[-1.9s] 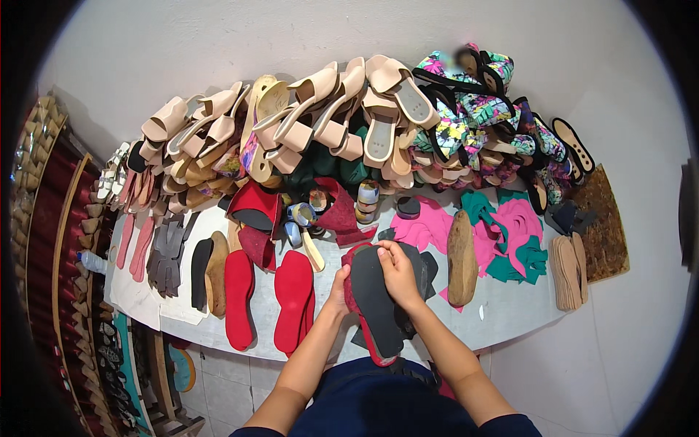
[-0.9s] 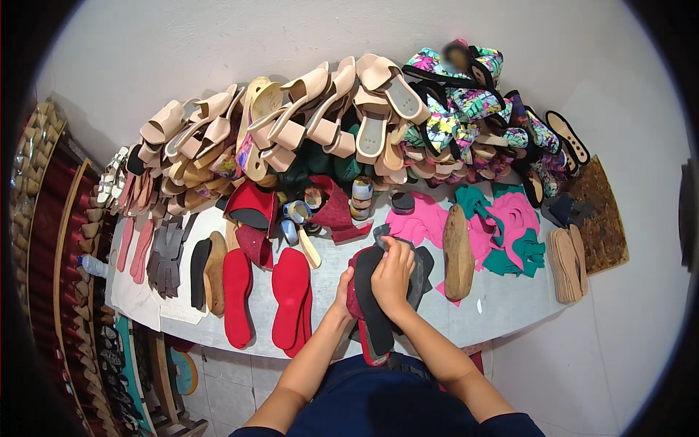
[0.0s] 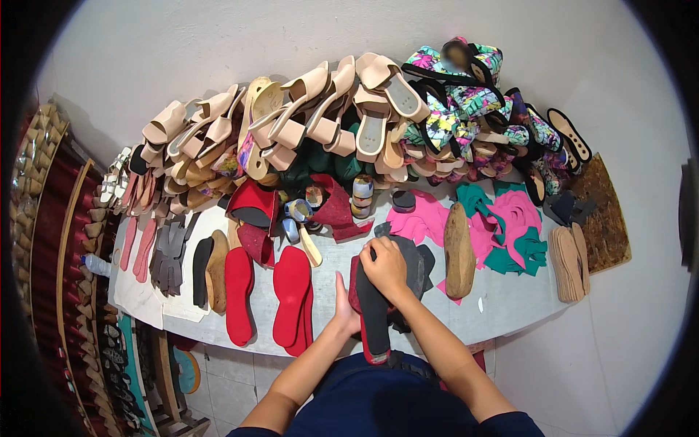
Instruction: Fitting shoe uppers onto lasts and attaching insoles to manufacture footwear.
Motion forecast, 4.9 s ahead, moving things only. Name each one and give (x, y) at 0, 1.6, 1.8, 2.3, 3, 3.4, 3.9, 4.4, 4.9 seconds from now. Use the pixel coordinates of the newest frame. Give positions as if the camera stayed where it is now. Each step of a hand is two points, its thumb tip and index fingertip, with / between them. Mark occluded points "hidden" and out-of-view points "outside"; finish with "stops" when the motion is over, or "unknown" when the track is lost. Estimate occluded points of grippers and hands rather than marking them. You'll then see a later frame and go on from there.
red slide sandal: (359, 307) (381, 277) (383, 273) (391, 263) (382, 268) (377, 284) (381, 288) (369, 280) (338, 269)
black outsole: (374, 306) (394, 285) (395, 283) (401, 272) hidden hidden hidden hidden hidden
left hand: (337, 272)/(378, 271) (384, 315)/(383, 294) (388, 312)/(385, 287) (391, 304)/(389, 279) (379, 302)/(359, 273) (373, 284)/(395, 289) (384, 309)/(389, 301) (371, 306)/(372, 295) (344, 296)/(344, 283)
right hand: (367, 248)/(371, 249) (417, 211)/(401, 241) (424, 212)/(402, 239) (423, 231)/(407, 227) (397, 235)/(393, 231) (393, 237)/(387, 232) (393, 244)/(388, 239) (379, 235)/(374, 229) (355, 193)/(376, 187)

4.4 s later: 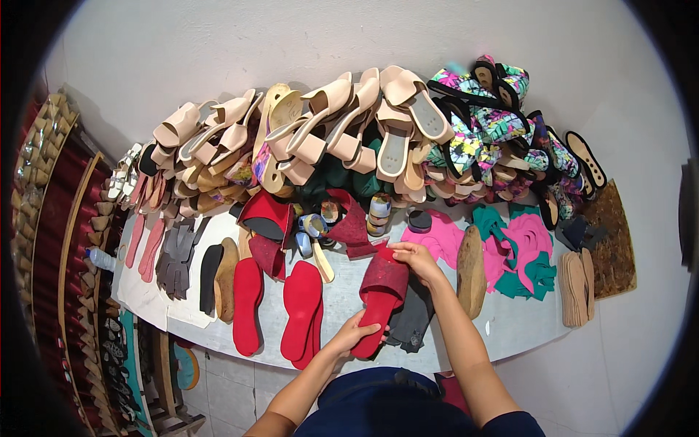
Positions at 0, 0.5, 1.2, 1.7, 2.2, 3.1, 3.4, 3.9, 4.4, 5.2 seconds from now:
red slide sandal: (380, 299) (350, 288) (323, 290) (352, 302) (358, 306) (359, 293) (358, 293) (356, 302) (357, 302) (372, 299)
multicolored block heel: (380, 206) (378, 207) (355, 324) hidden hidden hidden hidden hidden hidden hidden
left hand: (381, 326)/(382, 314) (355, 316)/(356, 301) (332, 310)/(331, 299) (354, 323)/(357, 312) (357, 326)/(358, 317) (345, 328)/(340, 321) (363, 339)/(344, 317) (358, 347)/(335, 322) (350, 344)/(337, 329) (367, 347)/(367, 329)
right hand: (393, 255)/(389, 248) (371, 211)/(392, 205) (352, 335)/(367, 315) (380, 270)/(360, 275) (374, 263)/(373, 265) (369, 251)/(368, 251) (368, 252)/(369, 251) (366, 260)/(368, 258) (368, 261)/(369, 259) (399, 246)/(384, 247)

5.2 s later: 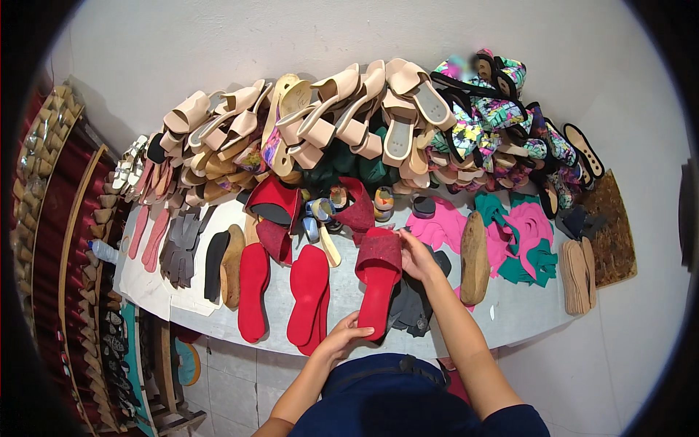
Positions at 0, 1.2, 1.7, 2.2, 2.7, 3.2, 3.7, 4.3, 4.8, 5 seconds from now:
red slide sandal: (378, 282) (397, 271) (397, 271) (339, 268) (201, 326) (131, 373) (99, 366) (58, 315) (61, 307) (61, 307)
multicolored block heel: hidden hidden hidden hidden hidden (155, 401) (116, 382) (68, 326) (66, 315) (67, 314)
left hand: (374, 330)/(373, 313) (389, 318)/(388, 299) (387, 321)/(370, 292) (350, 318)/(328, 294) (234, 362)/(217, 348) (157, 401)/(149, 389) (115, 386)/(111, 378) (63, 324)/(69, 335) (60, 313)/(65, 321) (60, 312)/(65, 321)
right hand: (403, 230)/(389, 231) (418, 228)/(401, 223) (424, 224)/(404, 224) (347, 278)/(349, 251) (210, 328)/(206, 311) (134, 370)/(130, 363) (102, 363)/(99, 358) (57, 311)/(57, 308) (61, 303)/(61, 304) (62, 302)/(63, 303)

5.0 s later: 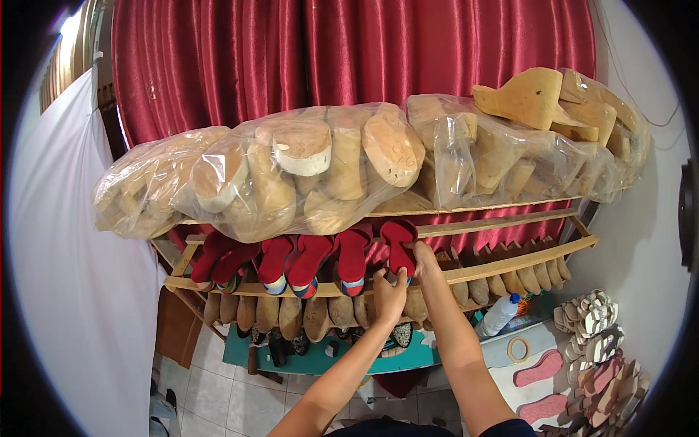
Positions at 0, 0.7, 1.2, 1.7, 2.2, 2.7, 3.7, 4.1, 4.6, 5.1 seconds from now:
multicolored block heel: (404, 281) (406, 283) (394, 283) (389, 284) (387, 282) (391, 280) (391, 280) (391, 280) hidden hidden
left hand: (403, 268)/(382, 268) (416, 286)/(396, 277) (401, 286)/(381, 270) (395, 287)/(379, 272) (391, 291)/(373, 272) (387, 317)/(382, 298) outside unknown
right hand: (404, 241)/(400, 239) (411, 246)/(410, 242) (397, 244)/(393, 242) (392, 245)/(391, 243) (395, 256)/(394, 253) (420, 312)/(423, 294) outside unknown

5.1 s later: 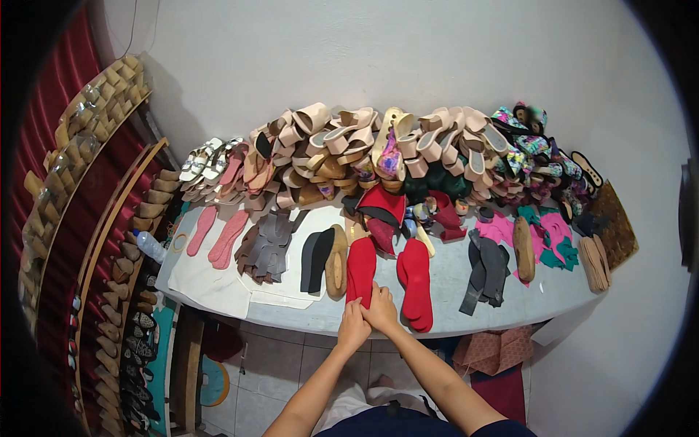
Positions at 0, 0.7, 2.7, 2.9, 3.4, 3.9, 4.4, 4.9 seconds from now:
red insole: (362, 273) (366, 268) (282, 255) (287, 235) (294, 238) (313, 238) hidden hidden
wooden shoe last: (336, 262) (336, 262) (302, 250) (299, 257) (302, 260) (306, 272) (315, 283) (299, 274)
maroon glitter upper strap: (381, 234) (381, 234) (381, 234) (381, 234) (381, 234) (385, 233) (299, 219) (297, 250)
left hand: (364, 317)/(360, 299) (353, 314)/(357, 299) (269, 247)/(297, 247) (280, 243)/(307, 248) (283, 247)/(310, 249) (290, 253)/(318, 261) (305, 260)/(330, 274) (289, 253)/(310, 263)
right hand: (360, 305)/(375, 282) (364, 305)/(380, 285) (306, 263)/(321, 243) (296, 267)/(312, 247) (299, 260)/(309, 244) (382, 242)/(391, 229) (308, 224)/(304, 207) (326, 261)/(305, 248)

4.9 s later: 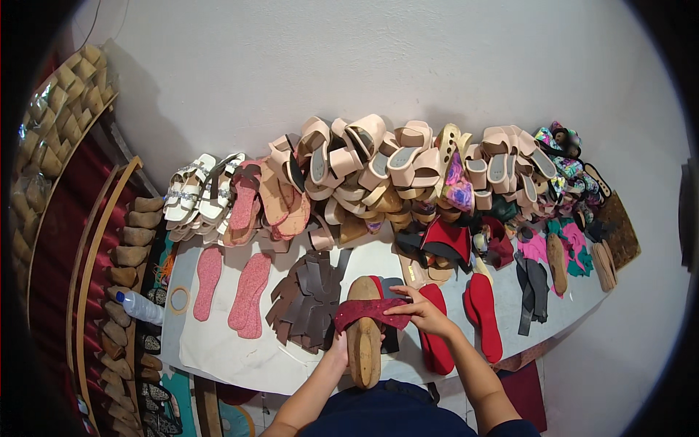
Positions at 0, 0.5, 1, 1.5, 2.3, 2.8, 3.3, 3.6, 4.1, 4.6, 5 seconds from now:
wooden shoe last: (365, 333) (375, 342) (377, 341) (379, 343) (382, 346) (387, 347) (380, 339) (380, 340) (374, 344) (367, 345) (369, 346)
maroon glitter upper strap: (371, 312) (383, 325) (385, 307) (385, 308) (391, 311) (397, 306) (399, 224) (336, 258) (375, 292) (377, 316) (375, 317)
left hand: (348, 311)/(376, 318) (359, 316)/(385, 324) (343, 314)/(393, 324) (354, 311)/(397, 324) (364, 312)/(402, 330) (368, 311)/(407, 330) (351, 315)/(396, 326) (349, 315)/(392, 325) (343, 318)/(389, 327) (333, 322)/(380, 327) (344, 336)/(383, 336)
right hand: (408, 320)/(387, 312) (402, 325)/(402, 310) (404, 307)/(406, 293) (404, 291)/(403, 276) (360, 306)/(370, 295) (370, 299)/(370, 294) (407, 220)/(404, 204) (366, 258)/(365, 248) (386, 287)/(383, 284) (404, 331)/(404, 311) (405, 332)/(399, 317)

